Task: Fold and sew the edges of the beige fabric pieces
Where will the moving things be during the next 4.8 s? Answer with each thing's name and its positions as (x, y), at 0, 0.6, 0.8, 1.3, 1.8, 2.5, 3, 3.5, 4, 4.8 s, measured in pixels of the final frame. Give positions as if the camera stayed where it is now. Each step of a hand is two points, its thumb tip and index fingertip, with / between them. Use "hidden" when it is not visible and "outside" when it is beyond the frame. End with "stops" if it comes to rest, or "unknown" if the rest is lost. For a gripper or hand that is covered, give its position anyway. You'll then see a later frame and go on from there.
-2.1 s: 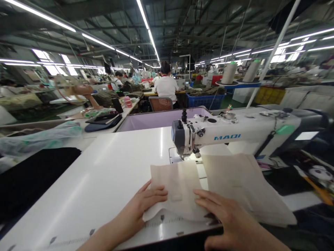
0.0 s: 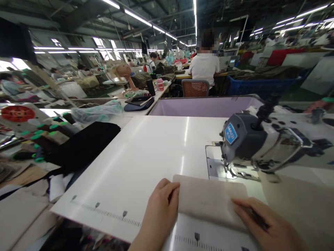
beige fabric piece: (208, 201) (207, 197) (207, 197) (204, 195) (208, 178) (215, 165) (216, 166) (215, 160) (214, 155) (197, 180)
small dark thread snips: (256, 217) (260, 215) (257, 212) (253, 208) (238, 207) (231, 198) (230, 198) (229, 194) (231, 191) (242, 204)
left hand: (177, 187)/(184, 189) (178, 185)/(182, 186) (179, 185)/(181, 185) (178, 186)/(179, 183) (208, 183)/(208, 169) (218, 168)/(220, 162) (217, 168)/(225, 162) (218, 166)/(219, 164) (223, 183)/(236, 181) (230, 200)/(229, 194)
right hand: (236, 209)/(232, 204) (241, 203)/(235, 206) (240, 201)/(234, 205) (238, 199)/(232, 202) (238, 205)/(229, 196) (230, 197)/(225, 186) (230, 197)/(225, 188) (230, 194)/(228, 192) (234, 191)/(224, 180) (242, 204)/(233, 193)

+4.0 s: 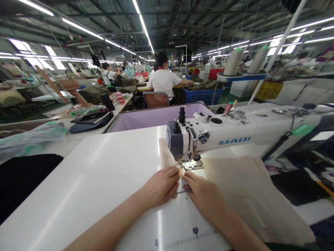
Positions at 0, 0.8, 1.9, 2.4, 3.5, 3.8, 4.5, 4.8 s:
beige fabric piece: (170, 160) (157, 190) (155, 167) (153, 165) (153, 183) (155, 182) (168, 162) (165, 166)
small dark thread snips: (187, 188) (194, 195) (187, 184) (188, 194) (196, 201) (196, 201) (187, 192) (193, 189)
left hand: (178, 183)/(187, 178) (185, 196)/(185, 192) (177, 176)/(181, 170) (176, 175)/(178, 164) (181, 212)/(182, 197) (181, 206)/(182, 200) (174, 181)/(181, 171) (173, 189)/(172, 190)
right hand: (190, 187)/(181, 181) (194, 195)/(187, 189) (188, 184)/(182, 183) (190, 194)/(183, 186) (195, 200)/(191, 201) (195, 199)/(190, 198) (189, 191)/(182, 186) (192, 189)/(186, 184)

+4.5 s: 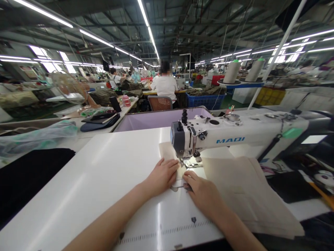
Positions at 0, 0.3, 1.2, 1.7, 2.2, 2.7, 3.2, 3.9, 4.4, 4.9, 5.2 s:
beige fabric piece: (170, 159) (168, 162) (169, 172) (170, 170) (170, 170) (170, 170) (170, 160) (172, 159) stops
small dark thread snips: (187, 187) (192, 184) (183, 174) (185, 174) (184, 173) (186, 187) (191, 191) (190, 187) stops
left hand: (175, 176)/(182, 168) (174, 184)/(174, 184) (165, 177)/(163, 182) (167, 181)/(165, 185) (162, 183)/(165, 184) (167, 182)/(173, 181) (180, 178)/(180, 170) (182, 178)/(185, 173) stops
right hand: (189, 186)/(182, 182) (192, 184)/(186, 180) (173, 178)/(176, 181) (175, 180)/(175, 181) (175, 181)/(174, 180) (180, 191)/(175, 193) (195, 193)/(182, 181) (193, 186)/(182, 177) (196, 188)/(184, 181) (195, 187)/(184, 180) (193, 184)/(185, 181)

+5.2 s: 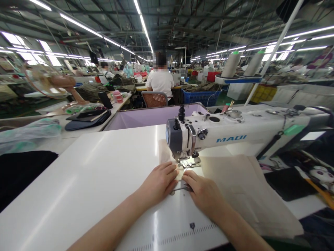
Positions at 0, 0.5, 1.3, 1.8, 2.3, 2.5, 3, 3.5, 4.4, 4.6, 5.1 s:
beige fabric piece: (168, 158) (168, 159) (166, 153) (166, 153) (166, 152) (165, 153) (154, 186) (154, 162) (147, 161) (147, 180) (152, 187)
left hand: (177, 182)/(181, 176) (179, 183)/(182, 179) (177, 178)/(181, 170) (177, 177)/(180, 168) (177, 177)/(181, 167) (177, 177)/(181, 166) (183, 202)/(185, 190) (178, 185)/(177, 171) (172, 173)/(169, 169) (174, 186)/(177, 178) (178, 191)/(183, 178)
right hand: (191, 186)/(182, 183) (193, 187)/(182, 180) (193, 186)/(182, 179) (193, 187)/(183, 178) (193, 187)/(182, 179) (194, 186)/(182, 180) (196, 193)/(185, 183) (193, 193)/(183, 185) (194, 193)/(184, 187) (194, 193)/(183, 185) (190, 191)/(182, 186)

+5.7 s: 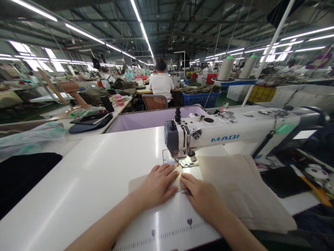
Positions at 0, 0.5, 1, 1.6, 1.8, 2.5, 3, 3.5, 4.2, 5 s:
beige fabric piece: (151, 183) (154, 178) (153, 169) (151, 162) (152, 162) (151, 163) (146, 171) (171, 209) (149, 196) (150, 178)
small dark thread snips: (186, 191) (186, 193) (184, 183) (185, 187) (185, 187) (184, 187) (185, 190) (191, 194) (188, 207) (184, 187)
left hand: (176, 188)/(181, 175) (177, 194)/(186, 184) (175, 180)/(180, 174) (174, 170)/(178, 165) (174, 171)/(178, 165) (173, 172)/(178, 166) (169, 174)/(170, 164) (161, 188)/(158, 184) (181, 196)/(186, 183) (178, 179)/(182, 171)
right hand: (188, 190)/(179, 183) (191, 193)/(180, 183) (186, 182)/(179, 177) (187, 186)/(180, 180) (186, 185)/(179, 179) (187, 186)/(179, 179) (188, 189)/(180, 180) (192, 192)/(184, 183) (192, 205)/(182, 196) (184, 185)/(178, 181)

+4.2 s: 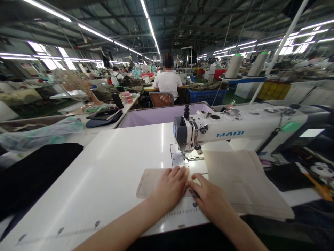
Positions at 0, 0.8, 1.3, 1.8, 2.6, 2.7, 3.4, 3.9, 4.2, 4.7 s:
beige fabric piece: (159, 182) (160, 167) (161, 167) (163, 167) (161, 153) (161, 153) (161, 154) (161, 154) (180, 194) (183, 191)
small dark thread snips: (194, 193) (190, 176) (190, 177) (194, 188) (191, 174) (191, 174) (192, 176) (191, 175) (193, 182) (192, 185)
left hand: (187, 183)/(191, 173) (185, 169)/(188, 162) (185, 169)/(188, 162) (184, 185)/(190, 178) (181, 165)/(185, 161) (180, 165)/(185, 159) (180, 166)/(184, 160) (180, 166)/(185, 160) (184, 180)/(185, 179) (184, 180)/(190, 176)
right hand: (197, 192)/(188, 184) (190, 174)/(184, 171) (190, 175)/(184, 170) (195, 187)/(187, 177) (191, 173)/(184, 169) (191, 174)/(184, 169) (193, 175)/(185, 171) (193, 176)/(185, 171) (193, 180)/(186, 173) (196, 185)/(186, 177)

